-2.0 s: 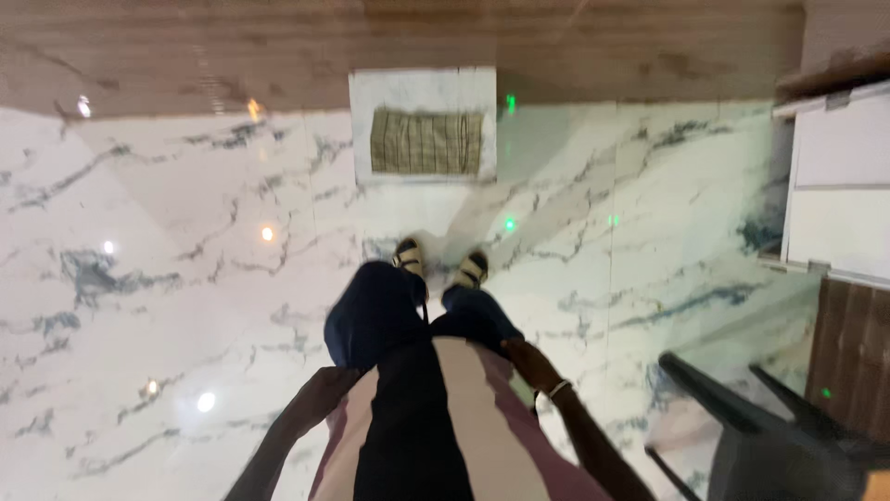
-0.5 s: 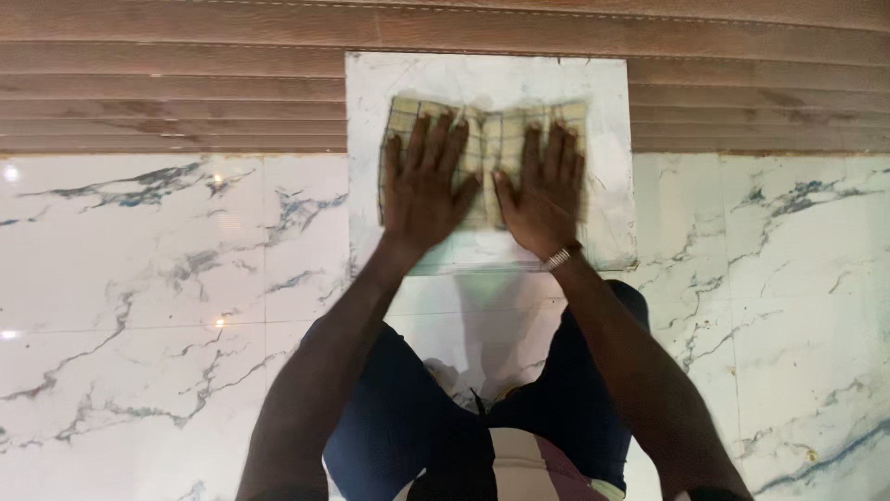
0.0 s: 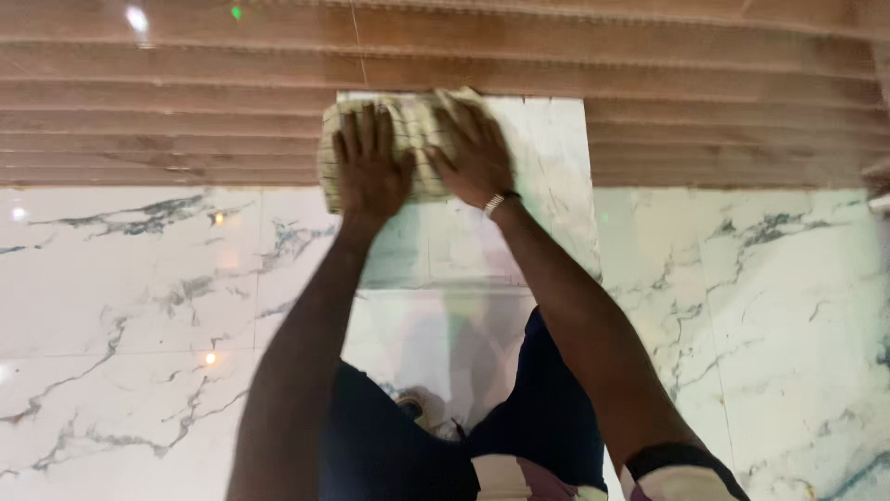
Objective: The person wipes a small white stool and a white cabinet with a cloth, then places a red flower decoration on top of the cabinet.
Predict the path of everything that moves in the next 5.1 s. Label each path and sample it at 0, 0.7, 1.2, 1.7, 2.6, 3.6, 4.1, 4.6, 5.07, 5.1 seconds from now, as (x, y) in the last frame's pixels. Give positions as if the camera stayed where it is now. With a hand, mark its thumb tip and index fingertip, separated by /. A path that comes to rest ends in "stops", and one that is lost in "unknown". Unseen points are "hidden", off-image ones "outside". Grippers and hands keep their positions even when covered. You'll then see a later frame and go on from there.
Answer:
yellow checked cloth: (413, 147) (491, 160) (400, 211) (514, 203) (391, 129) (522, 182) (413, 141) (448, 233) (517, 239) (514, 233)
left hand: (409, 144)/(382, 103) (507, 177)/(494, 131) (395, 226)/(377, 183) (529, 224)/(518, 178) (389, 133)/(376, 92) (525, 193)/(511, 146) (412, 149)/(397, 108) (411, 227)/(387, 186) (532, 241)/(518, 198) (537, 237)/(523, 194)
right hand: (428, 146)/(439, 101) (523, 180)/(549, 144) (408, 230)/(418, 184) (546, 237)/(562, 198) (403, 135)/(414, 91) (532, 216)/(559, 177) (422, 171)/(441, 120) (429, 247)/(438, 201) (546, 256)/(556, 220) (550, 253)/(561, 219)

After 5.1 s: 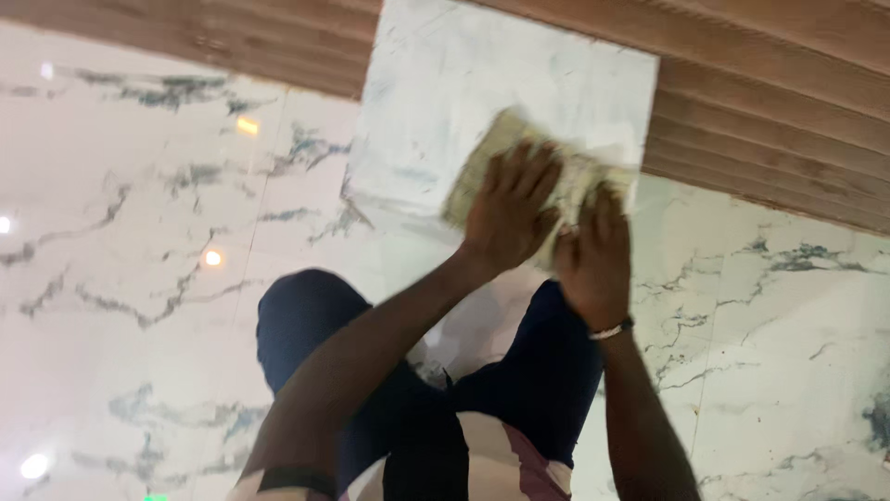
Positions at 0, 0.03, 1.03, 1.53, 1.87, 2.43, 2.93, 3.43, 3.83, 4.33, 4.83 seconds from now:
yellow checked cloth: (545, 188) (546, 181) (549, 175) (546, 170) (541, 161) (513, 67) (534, 70) (436, 67) (459, 163) (556, 153) (472, 84)
left hand: (555, 209)/(552, 159) (560, 206)/(558, 156) (558, 177)/(562, 128) (558, 175)/(558, 127) (557, 177)/(559, 129) (523, 59)/(498, 10) (536, 81)/(530, 31) (428, 65)/(421, 17) (467, 175)/(450, 121) (567, 175)/(574, 129) (480, 97)/(477, 45)
right hand: (565, 228)/(586, 192) (570, 225)/(591, 192) (492, 304)/(490, 280) (451, 330)/(447, 314) (564, 203)/(597, 170) (548, 77)/(570, 33) (555, 72)/(603, 46) (443, 70)/(475, 25) (478, 182)/(501, 137) (580, 183)/(608, 159) (493, 104)/(532, 68)

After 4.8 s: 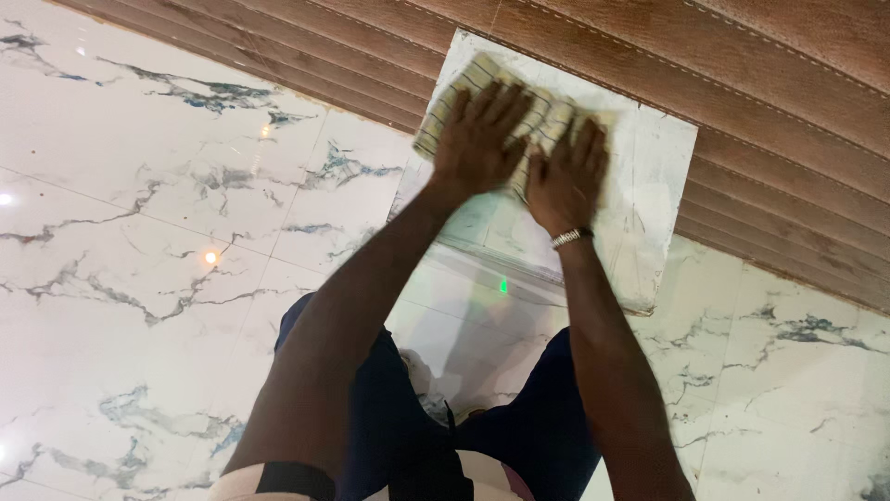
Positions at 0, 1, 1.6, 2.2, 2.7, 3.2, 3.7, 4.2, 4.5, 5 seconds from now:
yellow checked cloth: (517, 128) (594, 195) (489, 98) (505, 216) (584, 129) (587, 201) (521, 232) (453, 180) (447, 163) (427, 149)
left hand: (525, 141)/(529, 93) (606, 215)/(621, 168) (477, 94)/(485, 54) (513, 225)/(515, 174) (596, 130)/(582, 78) (593, 221)/(602, 175) (528, 252)/(537, 209) (439, 179)/(432, 138) (416, 168)/(407, 133) (395, 152)/(371, 122)
right hand: (535, 149)/(575, 120) (615, 225)/(649, 196) (488, 106)/(528, 63) (525, 244)/(551, 199) (608, 142)/(640, 110) (601, 232)/(628, 216) (539, 254)/(559, 228) (447, 182)/(468, 140) (431, 170)/(452, 123) (412, 147)/(415, 99)

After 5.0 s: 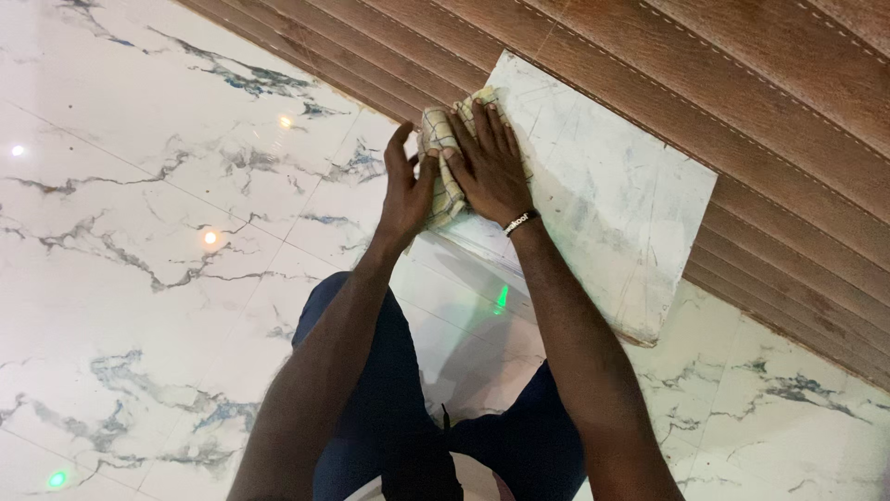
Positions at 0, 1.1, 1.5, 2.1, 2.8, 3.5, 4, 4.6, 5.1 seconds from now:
yellow checked cloth: (459, 156) (476, 129) (490, 126) (489, 102) (436, 157) (436, 187) (416, 198) (443, 113) (391, 221)
left hand: (430, 154)/(410, 123) (450, 112)/(469, 93) (458, 137)/(474, 119) (486, 131)/(481, 108) (450, 162)/(445, 160) (443, 209)/(451, 211) (435, 197)/(447, 206) (470, 126)/(476, 127) (428, 209)/(434, 186)
right hand: (445, 152)/(455, 107) (520, 183)/(556, 134) (518, 181)/(547, 134) (516, 175)/(546, 132) (518, 173)/(546, 131) (521, 190)/(546, 136) (525, 185)/(556, 135) stops

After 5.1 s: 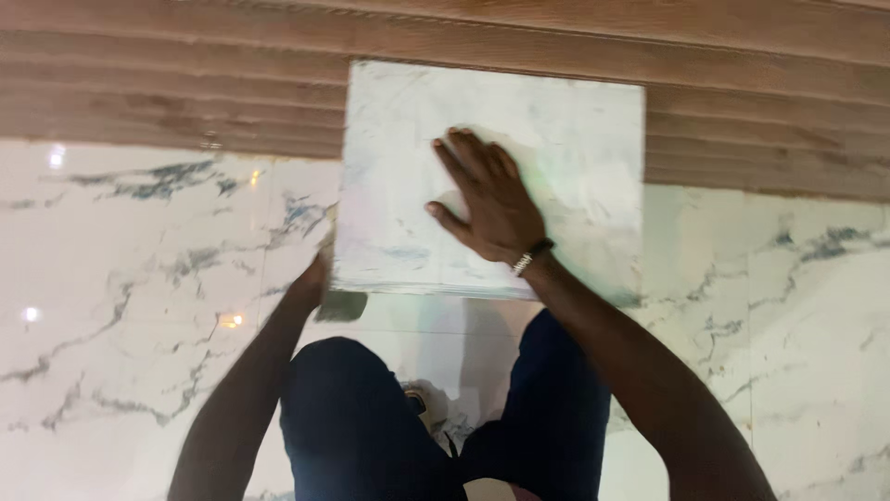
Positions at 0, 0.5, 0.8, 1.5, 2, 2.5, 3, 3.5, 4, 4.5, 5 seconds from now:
yellow checked cloth: (334, 278) (277, 179) (592, 211) (672, 310) (707, 302) (608, 225) (564, 233) (564, 186) (545, 235) (589, 273) (569, 183)
left hand: (364, 251)/(363, 222) (292, 196)/(294, 159) (578, 291)/(600, 235) (587, 214)/(592, 181) (588, 212)/(594, 180) (596, 213)/(601, 181) (607, 208)/(610, 178) (604, 205)/(602, 178) stops
right hand: (429, 205)/(443, 141) (438, 199)/(448, 139) (590, 221)/(576, 172) (676, 297)/(669, 276) (685, 291)/(692, 274) (576, 229)/(589, 211) (557, 224)/(562, 202) (547, 192)/(554, 171) (532, 226)/(537, 207) (559, 282)/(569, 252) (562, 190)/(575, 170)

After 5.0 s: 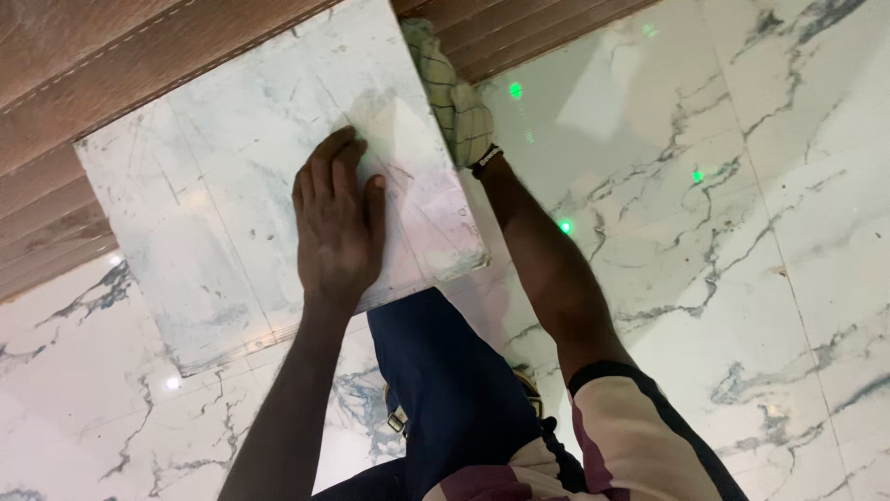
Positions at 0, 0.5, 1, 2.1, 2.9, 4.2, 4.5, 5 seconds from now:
yellow checked cloth: (453, 104) (499, 191) (527, 247) (518, 315) (395, 404) (409, 272) (461, 265) (324, 297)
left hand: (376, 179)/(359, 145) (371, 182)/(356, 148) (363, 191)/(344, 155) (305, 181)/(312, 152) (346, 374)/(369, 348) (368, 285)/(396, 238) (389, 269)/(419, 222) (292, 307)/(312, 262)
right hand: (451, 115)/(452, 86) (463, 180)/(464, 152) (488, 229)/(503, 184) (434, 352)/(428, 294) (359, 421)/(341, 364) (318, 303)/(305, 250) stops

